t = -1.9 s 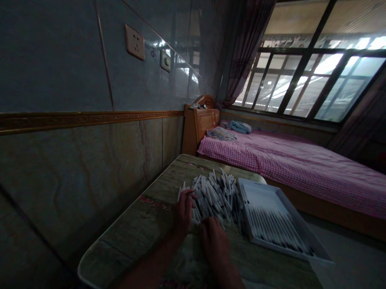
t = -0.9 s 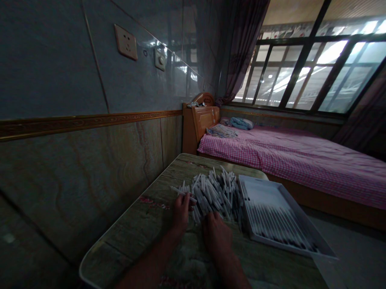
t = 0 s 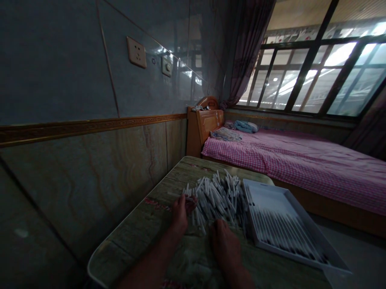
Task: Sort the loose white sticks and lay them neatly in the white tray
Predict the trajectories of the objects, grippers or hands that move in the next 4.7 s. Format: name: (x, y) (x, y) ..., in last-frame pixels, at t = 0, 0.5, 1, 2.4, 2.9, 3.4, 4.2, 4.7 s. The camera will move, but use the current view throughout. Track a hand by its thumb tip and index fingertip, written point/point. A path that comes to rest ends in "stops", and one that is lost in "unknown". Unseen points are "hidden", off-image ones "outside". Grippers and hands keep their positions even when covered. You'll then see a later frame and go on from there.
white pen barrel stick: (185, 197) (185, 196) (186, 192) (191, 196) (192, 198) (199, 202) (205, 208) (205, 209)
left hand: (185, 192)/(187, 196) (187, 192)/(189, 196) (191, 192)/(192, 197) (196, 196)/(194, 195) (199, 197)/(197, 197) (205, 203)/(202, 201) (212, 211)/(209, 208) (213, 212)/(210, 211)
right hand: (216, 228)/(214, 231) (218, 229)/(214, 230) (221, 226)/(217, 228) (231, 224)/(225, 221) (230, 231)/(223, 231) (222, 218)/(221, 215) (217, 217)/(218, 214) (220, 214)/(218, 218)

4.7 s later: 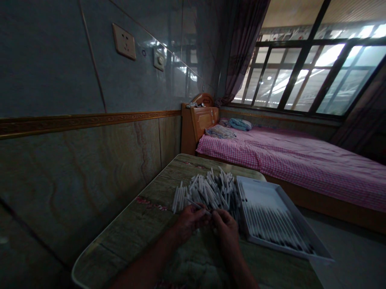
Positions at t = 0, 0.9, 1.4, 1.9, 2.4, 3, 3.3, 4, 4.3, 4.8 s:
right hand: (214, 211)/(212, 215) (216, 211)/(216, 210) (213, 213)/(213, 211) (213, 214)/(212, 213) (217, 215)/(213, 219) (215, 217)/(210, 225) (218, 215)/(212, 223) (215, 215)/(211, 223) (217, 217)/(211, 224) (215, 217)/(208, 225)

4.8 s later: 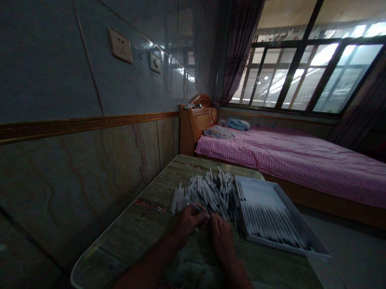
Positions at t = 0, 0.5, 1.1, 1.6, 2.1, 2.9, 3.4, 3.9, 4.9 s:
white pen barrel stick: (197, 207) (197, 208) (232, 203) (236, 201) (239, 200) (241, 200) (238, 200) (221, 199) (197, 204)
left hand: (208, 213)/(205, 212) (208, 216)/(206, 214) (194, 201)/(196, 199) (211, 198)/(213, 194) (220, 203)/(225, 200) (235, 204)/(237, 198) (233, 199)/(236, 201) unknown
right hand: (213, 217)/(207, 225) (210, 216)/(209, 226) (231, 207)/(229, 218) (236, 207)/(230, 214) (238, 209)/(232, 215) (240, 209)/(231, 211) (237, 208)/(230, 211) (221, 207)/(217, 214) (208, 215)/(204, 211)

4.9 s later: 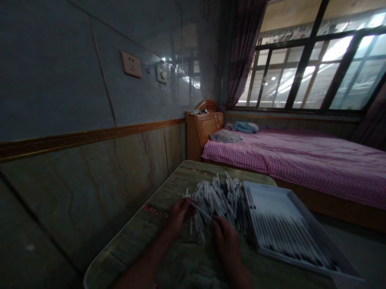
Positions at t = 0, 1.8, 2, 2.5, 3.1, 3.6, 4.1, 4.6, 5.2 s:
white pen barrel stick: (203, 212) hidden (254, 199) stops
white pen barrel stick: hidden hidden hidden hidden hidden (187, 201) (188, 204) (182, 203) (201, 216)
left hand: (191, 200)/(191, 201) (172, 194)/(175, 193) (173, 196)/(175, 193) (181, 203)/(184, 199) (195, 209)/(198, 208) (194, 206)/(195, 212) (196, 206)/(193, 207) (188, 200)/(187, 204) (203, 215)/(203, 217)

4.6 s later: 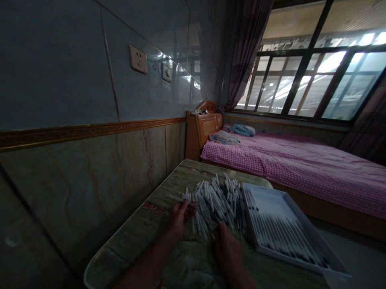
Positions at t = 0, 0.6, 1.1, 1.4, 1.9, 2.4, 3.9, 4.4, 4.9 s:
white pen barrel stick: (184, 201) (203, 215) (207, 221) (193, 206) (196, 209) (198, 210) (201, 213) (200, 214) (202, 216)
left hand: (190, 199)/(189, 202) (206, 214)/(204, 216) (209, 217)/(209, 220) (200, 207)/(198, 208) (203, 210)/(201, 209) (205, 211)/(202, 210) (208, 216)/(204, 214) (208, 218)/(204, 215) (213, 221)/(209, 221)
right hand: (220, 234)/(216, 236) (214, 235)/(210, 236) (223, 226)/(223, 235) (232, 225)/(227, 222) (230, 226)/(227, 227) (227, 226)/(221, 222) (214, 223)/(214, 220) (216, 225)/(214, 222) (219, 229)/(213, 227)

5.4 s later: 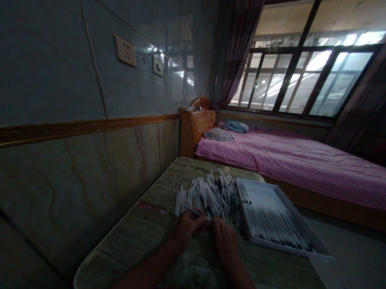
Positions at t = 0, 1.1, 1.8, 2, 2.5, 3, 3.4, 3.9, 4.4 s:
white pen barrel stick: (197, 212) (198, 213) (200, 216) (200, 212) (220, 207) (218, 206) (213, 206) (201, 207) (200, 209)
left hand: (208, 216)/(204, 216) (208, 217)/(205, 219) (209, 222)/(205, 221) (206, 224)/(205, 217) (191, 177)/(192, 176) unknown
right hand: (215, 221)/(210, 227) (213, 220)/(209, 232) (212, 220)/(208, 234) (212, 219)/(212, 231) (221, 212)/(220, 224) (220, 212)/(218, 224) (218, 213)/(215, 221) (214, 216)/(209, 216) (213, 217)/(208, 217)

